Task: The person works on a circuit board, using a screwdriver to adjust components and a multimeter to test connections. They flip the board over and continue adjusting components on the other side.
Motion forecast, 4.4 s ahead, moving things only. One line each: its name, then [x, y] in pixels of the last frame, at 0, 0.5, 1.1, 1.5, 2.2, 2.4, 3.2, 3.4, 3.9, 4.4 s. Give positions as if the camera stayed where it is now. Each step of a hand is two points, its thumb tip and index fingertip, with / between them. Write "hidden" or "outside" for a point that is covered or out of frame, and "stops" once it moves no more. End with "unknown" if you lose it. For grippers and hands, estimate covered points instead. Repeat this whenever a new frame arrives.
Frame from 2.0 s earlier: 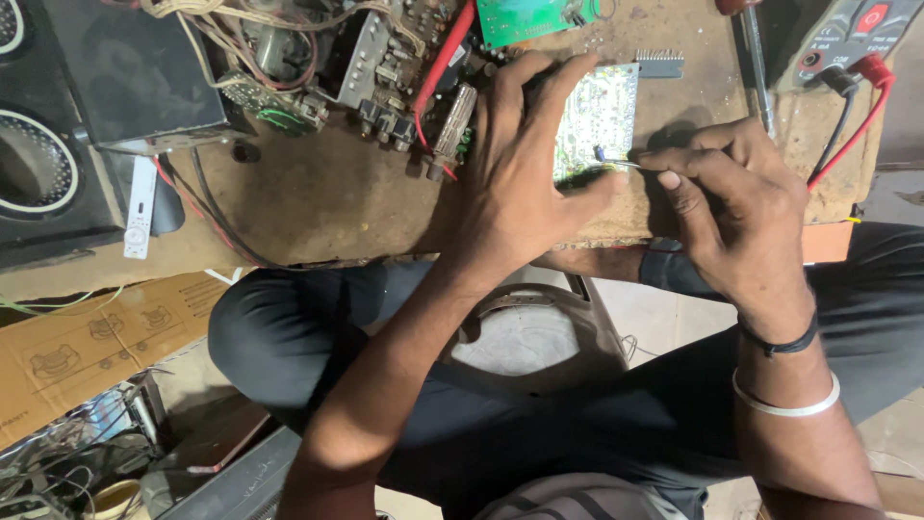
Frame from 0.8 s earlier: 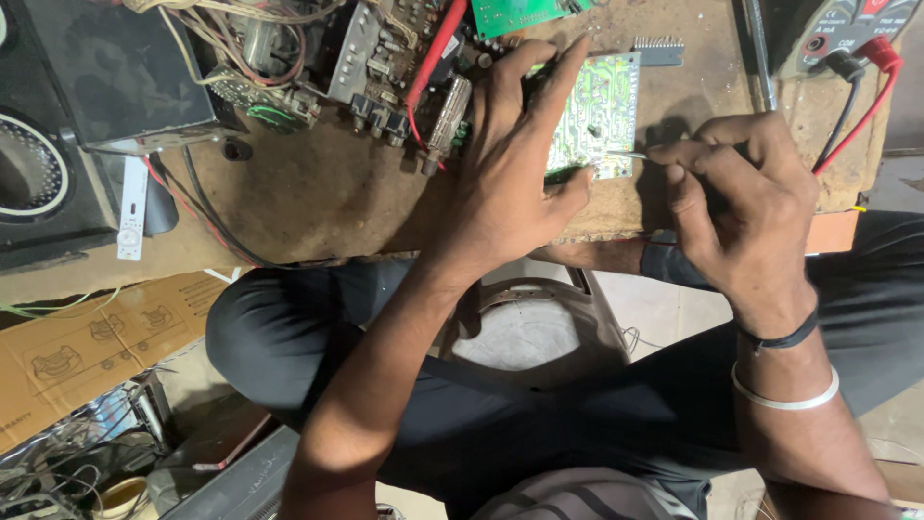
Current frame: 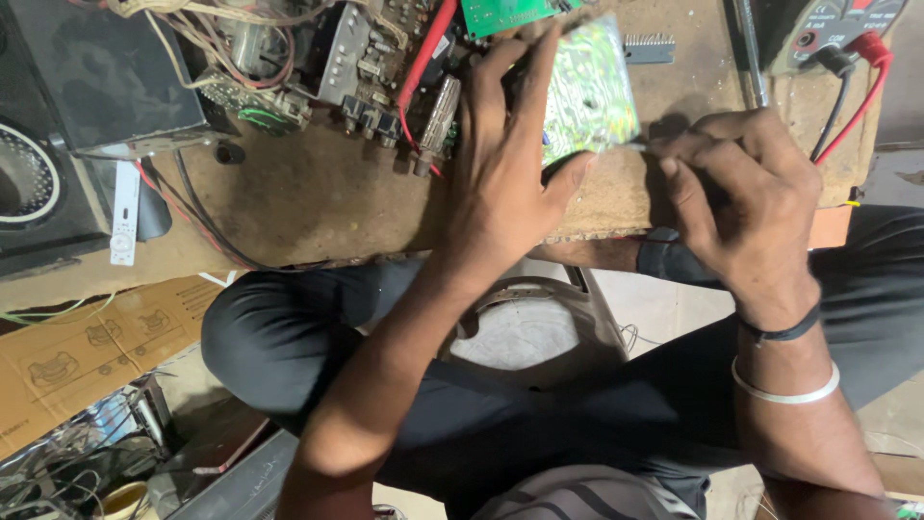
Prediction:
square green circuit board with solder traces: [585, 92] [583, 91] [582, 89] [560, 102] [543, 102] [548, 103] [574, 99] [578, 102] [524, 96] [540, 104]
small green-handled screwdriver: [657, 150] [666, 148] [687, 179] [624, 160] [619, 150] [613, 152] [673, 176] [675, 178] [646, 164] [616, 150]
left hand: [592, 163]/[550, 39] [599, 156]/[542, 32] [592, 153]/[542, 30] [582, 168]/[537, 30] [560, 158]/[522, 33] [565, 158]/[535, 28] [590, 153]/[540, 34] [590, 154]/[534, 38] [537, 148]/[516, 40] [564, 156]/[521, 34]
right hand: [669, 158]/[670, 152] [681, 164]/[674, 140] [661, 165]/[665, 148] [637, 180]/[639, 163] [625, 177]/[624, 145] [623, 178]/[629, 159] [653, 163]/[670, 164] [649, 170]/[661, 162] [581, 178]/[601, 138] [616, 177]/[629, 160]

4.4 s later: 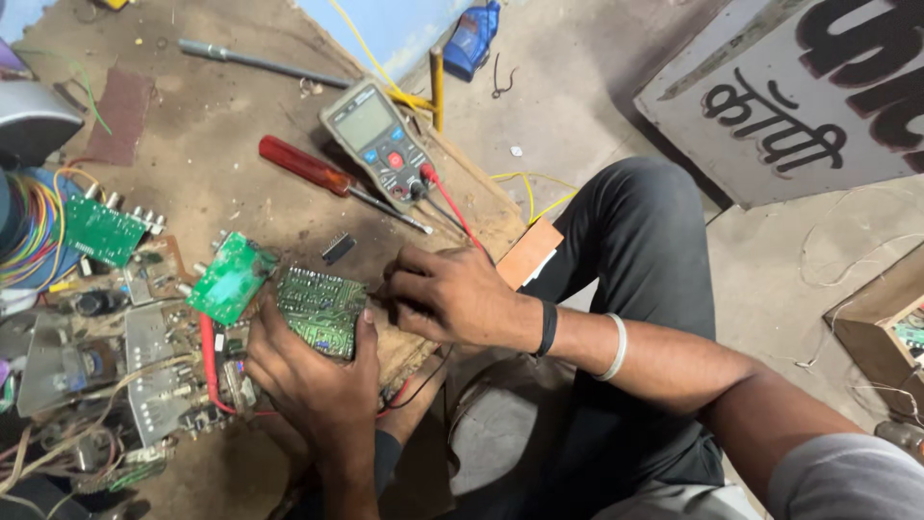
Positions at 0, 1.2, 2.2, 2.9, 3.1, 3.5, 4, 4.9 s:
square green circuit board with solder traces: [318, 311] [323, 301] [344, 286] [345, 282] [341, 286] stops
small green-handled screwdriver: [383, 299] hidden [445, 289] [448, 281] [447, 284] [430, 266] [420, 273] [415, 276]
left hand: [368, 318]/[265, 294] [384, 310]/[270, 285] [407, 309]/[290, 278] [404, 305]/[295, 276] [397, 307]/[291, 277] stops
right hand: [398, 312]/[397, 297] [411, 301]/[401, 292] [424, 292]/[414, 284] [433, 279]/[420, 278] [434, 284]/[417, 281] [426, 286]/[415, 289] [448, 267]/[427, 271] [440, 270]/[421, 274]

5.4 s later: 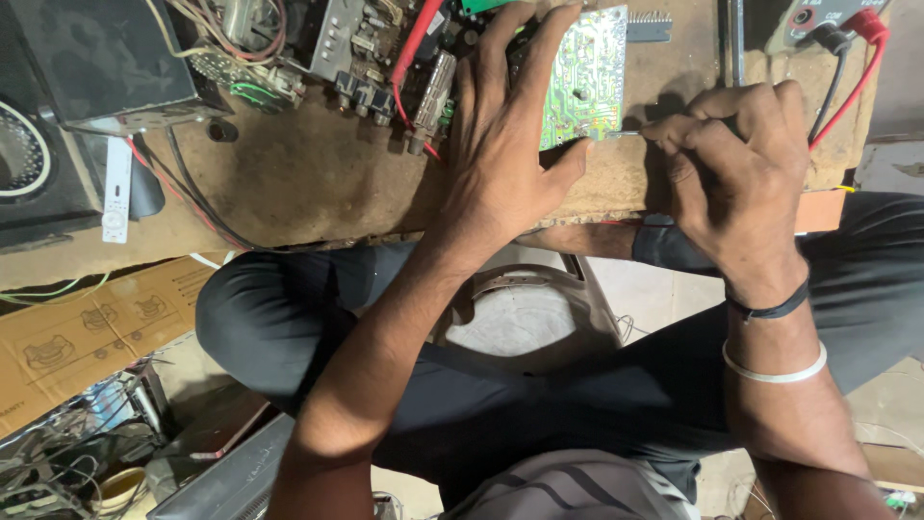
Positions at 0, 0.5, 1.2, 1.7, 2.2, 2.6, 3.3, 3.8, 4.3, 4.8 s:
square green circuit board with solder traces: [580, 78] [579, 77] [577, 77] [578, 77] [576, 78] [577, 79] [576, 79] [575, 78] [565, 90] [566, 92]
small green-handled screwdriver: [650, 134] [649, 135] [646, 134] [645, 135] [671, 136] [693, 141] [673, 149] [654, 156] [647, 163] [646, 155]
right hand: [680, 153]/[663, 138] [675, 150]/[661, 138] [673, 150]/[661, 138] [665, 150]/[654, 137] [653, 145]/[677, 121] [667, 140]/[717, 121] [648, 146]/[673, 132] [632, 158]/[654, 145] [617, 168]/[625, 141] [625, 164]/[642, 129]

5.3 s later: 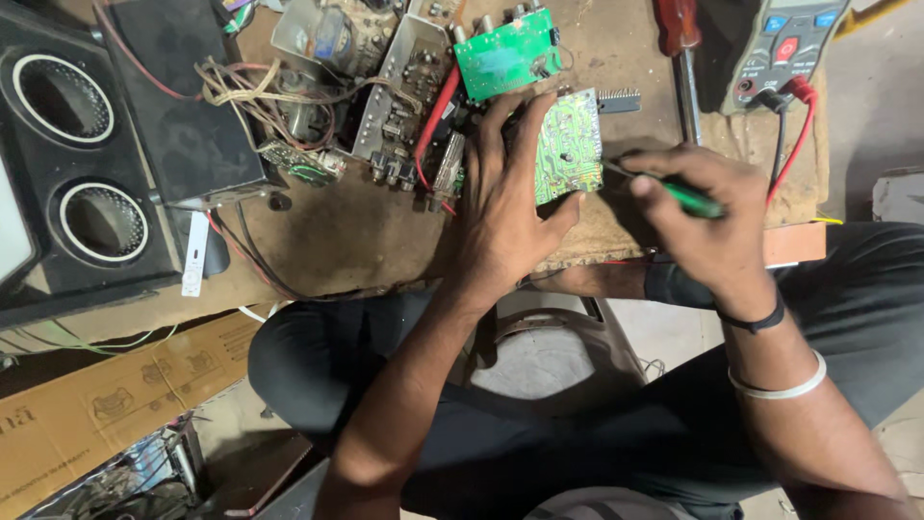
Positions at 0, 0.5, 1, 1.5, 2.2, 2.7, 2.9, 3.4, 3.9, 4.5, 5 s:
small green-handled screwdriver: [670, 189] [653, 208] [647, 203] [649, 207] [639, 209] [639, 210] [638, 216] [641, 210] [637, 212] [638, 213] [654, 211]
right hand: [645, 187]/[644, 167] [618, 201]/[612, 189] [616, 210]/[609, 187] [619, 208]/[613, 192] [608, 209]/[604, 194] [608, 211]/[606, 195] [605, 213]/[602, 201] [607, 207]/[605, 197] [600, 207]/[600, 197] [604, 208]/[604, 198] [622, 205]/[620, 197]

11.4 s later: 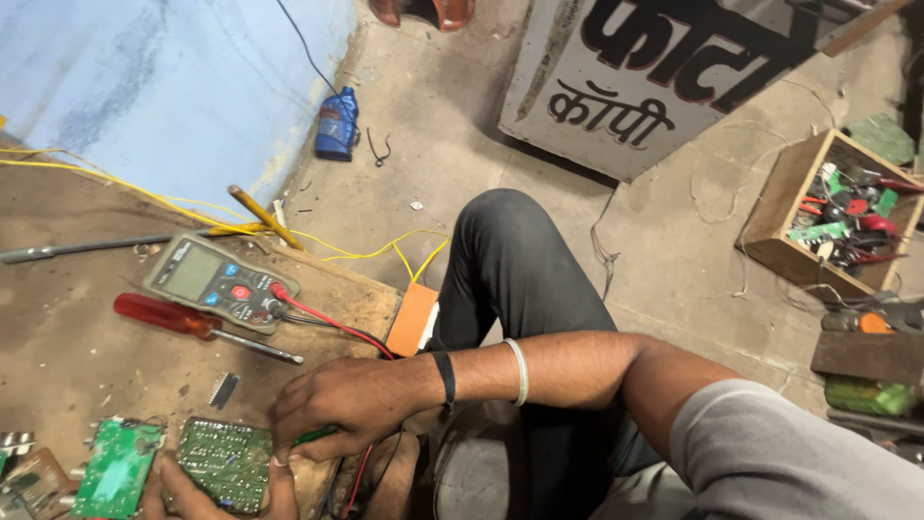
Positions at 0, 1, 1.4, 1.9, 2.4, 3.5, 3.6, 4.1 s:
square green circuit board with solder traces: [227, 462] [264, 421] [262, 437] [292, 375] [228, 374] stops
small green-handled screwdriver: [310, 435] [328, 371] [357, 330] [341, 354] [321, 362] [170, 423] stops
small bright green circuit board with knobs: [117, 468] [117, 468] [117, 468] [117, 468] [117, 468] hidden hidden outside
red multimeter probe: outside outside outside outside outside [112, 505] [103, 511] [269, 405]
left hand: [273, 468]/[160, 468] [318, 428]/[193, 440] [327, 445]/[182, 461] [322, 441]/[171, 467] outside outside outside [296, 502]/[261, 507]
right hand: [300, 463]/[285, 458] [314, 369]/[317, 361] [319, 339]/[367, 332] [323, 367]/[336, 360] [288, 352]/[278, 329] unknown

